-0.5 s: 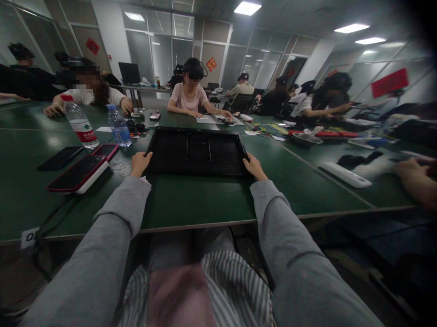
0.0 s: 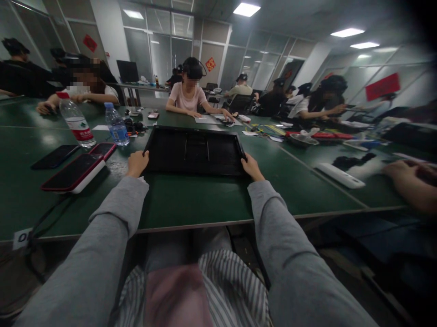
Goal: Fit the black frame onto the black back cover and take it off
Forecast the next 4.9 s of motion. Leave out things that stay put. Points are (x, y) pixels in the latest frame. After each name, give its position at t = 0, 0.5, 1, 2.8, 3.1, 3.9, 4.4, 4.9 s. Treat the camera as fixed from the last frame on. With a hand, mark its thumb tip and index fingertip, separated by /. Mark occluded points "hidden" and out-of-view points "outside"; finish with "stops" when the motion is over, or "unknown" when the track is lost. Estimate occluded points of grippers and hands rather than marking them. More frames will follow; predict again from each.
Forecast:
black rectangular monitor frame: (195, 151) (196, 150) (196, 152) hidden (240, 127) (197, 134) (196, 139) (193, 137)
black monitor back cover: (195, 153) (196, 152) (196, 153) (276, 151) stops
left hand: (148, 152)/(146, 157) (147, 152)/(145, 156) (149, 153)/(148, 158) (142, 151)/(140, 148) (141, 150)/(138, 146) (140, 138)/(148, 149) (139, 139)/(142, 147) (133, 142)/(135, 144)

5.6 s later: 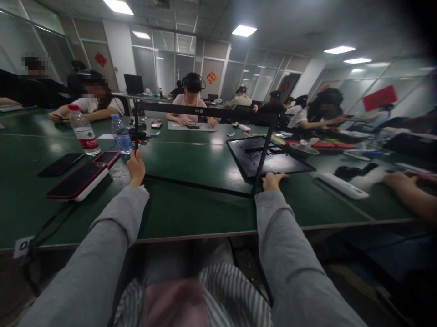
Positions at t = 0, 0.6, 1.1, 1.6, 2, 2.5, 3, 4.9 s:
black rectangular monitor frame: (198, 150) (202, 146) (203, 137) (200, 146) (203, 153) (201, 158) (197, 157) (241, 156)
black monitor back cover: (266, 156) (204, 159) (201, 158) (201, 158) (201, 158) (201, 158) (198, 158) (241, 157)
left hand: (137, 150)/(140, 153) (135, 151)/(140, 153) (140, 150)/(145, 153) (147, 150)/(149, 153) (159, 159)/(159, 152) (155, 161)/(155, 157) (153, 161)/(151, 158) unknown
right hand: (266, 164)/(282, 162) (244, 163)/(245, 159) (260, 148)/(247, 150) (242, 161)/(246, 154) (249, 166)/(250, 160) (243, 170)/(242, 164) unknown

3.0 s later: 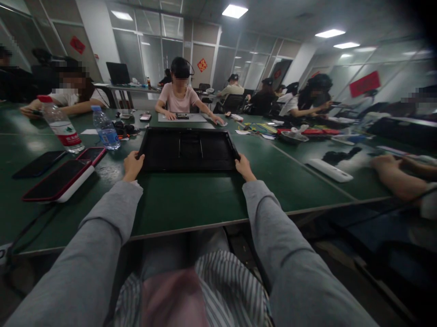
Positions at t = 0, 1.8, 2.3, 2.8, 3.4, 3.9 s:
black rectangular monitor frame: (189, 150) (233, 147) (267, 149) (269, 147) (235, 129) (189, 135)
black monitor back cover: (190, 151) (233, 148) (266, 150) (270, 152) stops

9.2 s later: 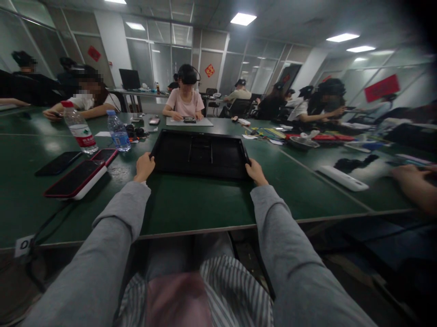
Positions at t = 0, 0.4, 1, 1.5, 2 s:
black rectangular monitor frame: (200, 154) (201, 156) (202, 158) (235, 151) (277, 155)
black monitor back cover: (200, 155) (201, 157) (202, 159) (235, 151) (277, 156)
left hand: (152, 157)/(151, 154) (154, 158)/(152, 156) (153, 157)/(154, 158) (142, 142)/(128, 132) (141, 156)/(142, 145)
right hand: (245, 164)/(244, 159) (243, 164)/(243, 158) (244, 162)/(244, 157) (262, 161)/(269, 155) (287, 169)/(308, 168)

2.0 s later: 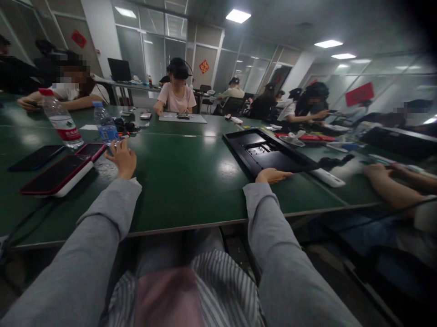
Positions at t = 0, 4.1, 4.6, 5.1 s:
black rectangular monitor frame: (266, 153) (188, 135) (190, 138) (195, 144)
black monitor back cover: (266, 153) (193, 152) stops
left hand: (130, 151)/(131, 140) (125, 125)/(126, 143) unknown
right hand: (275, 166)/(294, 165) (255, 143)/(232, 149) (248, 150)/(234, 152) (237, 157)/(238, 159)

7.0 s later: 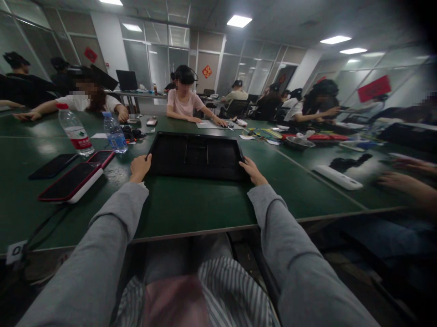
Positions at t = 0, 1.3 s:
black rectangular monitor frame: (196, 156) (268, 153)
black monitor back cover: (196, 157) (268, 154)
left hand: (151, 155)/(149, 160) (138, 160)/(142, 156)
right hand: (237, 160)/(238, 155) (280, 170)/(299, 171)

